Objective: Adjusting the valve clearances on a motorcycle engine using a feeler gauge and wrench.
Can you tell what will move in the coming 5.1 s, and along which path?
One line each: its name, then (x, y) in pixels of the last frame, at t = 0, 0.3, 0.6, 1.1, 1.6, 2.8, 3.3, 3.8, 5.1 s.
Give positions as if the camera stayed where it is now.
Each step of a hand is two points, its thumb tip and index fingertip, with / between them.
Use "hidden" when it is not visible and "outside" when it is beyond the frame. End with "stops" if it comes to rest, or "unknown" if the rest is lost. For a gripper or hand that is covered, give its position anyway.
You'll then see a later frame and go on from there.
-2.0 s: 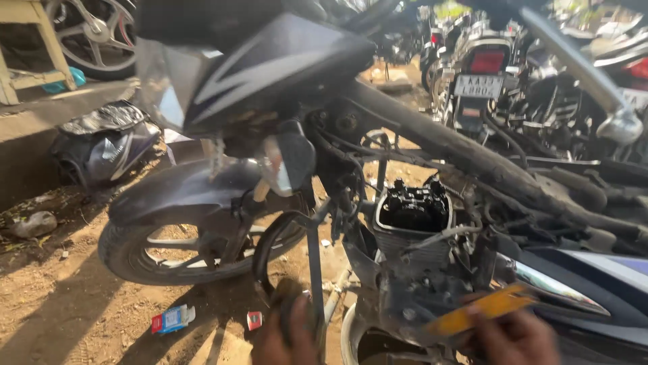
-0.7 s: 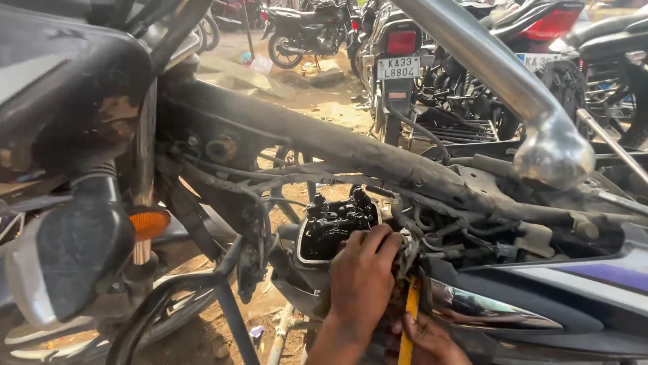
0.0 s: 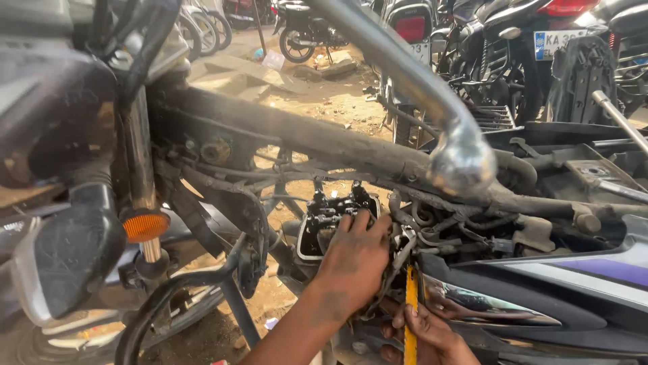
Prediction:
yellow hacksaw blade: (411, 312) (411, 316) (413, 320) (408, 321) (402, 319) (407, 323) (406, 332) (400, 328) (404, 335)
dirty rag: (383, 282) (383, 278) (359, 281) (335, 330) (341, 276) (320, 304) outside (319, 270) hidden
left hand: (370, 261)/(375, 244) (364, 281)/(366, 270) (336, 316)/(342, 299) (312, 317)/(308, 311) (344, 308)/(349, 265) (304, 295)/(311, 282) (297, 352)/(282, 348) (333, 317)/(342, 274) outside/(278, 358)
right hand: (412, 309)/(400, 323) (414, 313)/(402, 328) (415, 315)/(403, 328) (412, 309)/(399, 322) (407, 305)/(391, 317) (409, 297)/(394, 306) (410, 298)/(388, 302) (407, 296)/(390, 310) (405, 304)/(391, 318)

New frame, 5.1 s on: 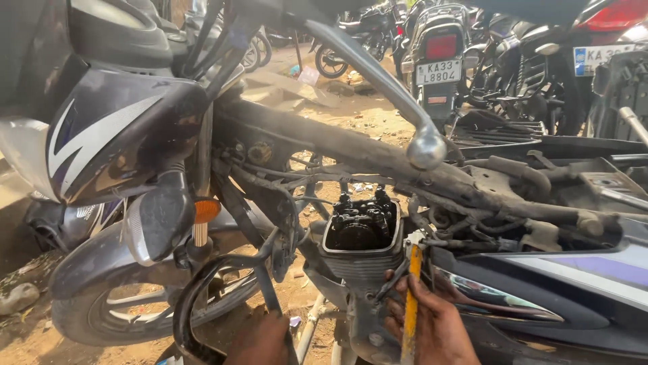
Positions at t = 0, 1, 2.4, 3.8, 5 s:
yellow hacksaw blade: (411, 302) (398, 222) (386, 219) (390, 209) (382, 216)
left hand: (288, 336)/(296, 321) (391, 338)/(383, 291) (383, 335)/(379, 288) (420, 335)/(404, 291) (406, 333)/(392, 285)
right hand: (414, 277)/(401, 287) (387, 234)/(378, 221) (380, 223)/(367, 216) (386, 217)/(376, 207) (382, 224)/(367, 215)

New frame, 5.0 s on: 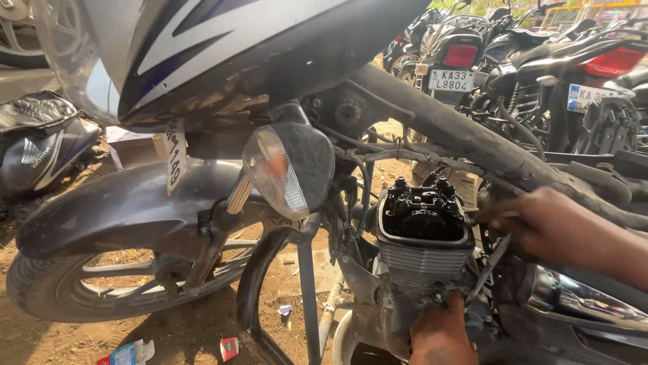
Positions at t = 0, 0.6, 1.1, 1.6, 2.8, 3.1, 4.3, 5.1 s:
yellow hacksaw blade: (501, 216) (502, 225) (507, 226) (510, 227) (499, 187) (494, 189) (491, 184) (493, 202)
left hand: (472, 348)/(447, 292) (469, 346)/(446, 293) (469, 348)/(448, 294) (472, 348)/(449, 296) (477, 330)/(452, 300) (479, 342)/(457, 288) (475, 337)/(455, 284) (473, 340)/(452, 290)
right hand: (501, 225)/(474, 213) (503, 239)/(477, 227) (510, 238)/(490, 226) (511, 235)/(486, 224) (497, 203)/(475, 193) (497, 202)/(481, 195) (491, 203)/(474, 196) (492, 204)/(473, 194)

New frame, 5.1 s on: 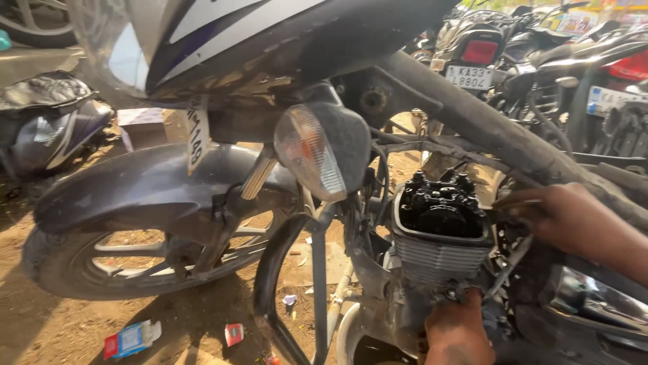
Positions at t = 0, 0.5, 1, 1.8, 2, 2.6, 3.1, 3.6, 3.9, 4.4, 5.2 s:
yellow hacksaw blade: (516, 205) (508, 183) (508, 182) (520, 184) (520, 174) (518, 177) (513, 182) (518, 180) (520, 172) (522, 174) (562, 173)
left hand: (486, 345)/(466, 292) (484, 335)/(467, 284) (486, 337)/(468, 285) (489, 337)/(473, 282) (490, 335)/(473, 282) (486, 329)/(471, 281) (481, 331)/(467, 279) (487, 336)/(474, 284) (484, 330)/(472, 277) (486, 332)/(473, 278) (477, 325)/(470, 282)
right hand: (516, 207)/(495, 195) (514, 199)/(490, 187) (515, 197)/(492, 186) (513, 195)/(504, 190) (504, 192)/(501, 185) (509, 195)/(503, 186) (500, 201)/(503, 193) (492, 212)/(506, 208) (499, 200)/(516, 202) (500, 199)/(513, 210) (519, 208)/(527, 218)

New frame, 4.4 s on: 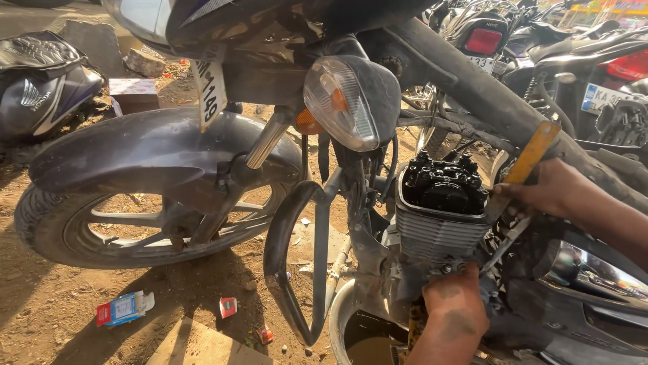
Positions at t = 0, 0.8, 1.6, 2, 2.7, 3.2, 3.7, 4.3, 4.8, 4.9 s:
yellow hacksaw blade: (523, 168) (563, 170) outside outside (522, 278) (482, 286) hidden hidden (489, 307) (487, 305)
dirty rag: (416, 324) (414, 317) (464, 205) (455, 207) (493, 275) (470, 227) (479, 210) (428, 209) (456, 210) (443, 206)
left hand: (477, 321)/(466, 269) (468, 314)/(463, 272) (511, 227)/(500, 202) (466, 233)/(477, 220) (490, 273)/(483, 267) (472, 212)/(469, 198) (495, 228)/(498, 209) (424, 227)/(428, 209) (483, 235)/(494, 213) (465, 236)/(468, 212)
right hand: (500, 192)/(511, 204) (517, 202)/(524, 212) (582, 230)/(588, 222) (592, 241)/(594, 231) (509, 302)/(506, 287) (493, 313)/(490, 312) (490, 321)/(491, 321) (497, 329)/(501, 324) (493, 324)/(489, 314) (493, 324)/(492, 317)

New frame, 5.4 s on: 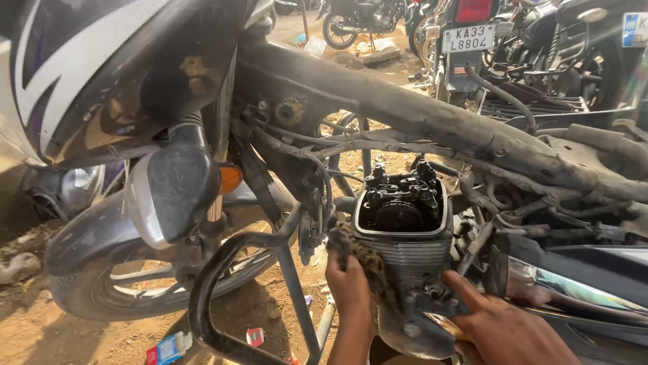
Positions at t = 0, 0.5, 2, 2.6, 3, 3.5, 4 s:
yellow hacksaw blade: (451, 328) (449, 328) (443, 331) (435, 331) (432, 321) (445, 307) (423, 196)
dirty rag: (367, 264) (363, 256) (355, 239) (342, 241) (327, 301) (409, 315) hidden
left hand: (351, 252)/(345, 243) (349, 232)/(358, 227) (357, 211)/(357, 212) (343, 230)/(334, 241) (343, 289)/(332, 303) (411, 338)/(391, 323) (490, 308)/(464, 293)
right hand: (460, 350)/(470, 347) (461, 349)/(469, 346) (456, 357)/(459, 345) (452, 360)/(463, 350) (455, 354)/(458, 339) (450, 340)/(472, 330) (409, 225)/(420, 221)

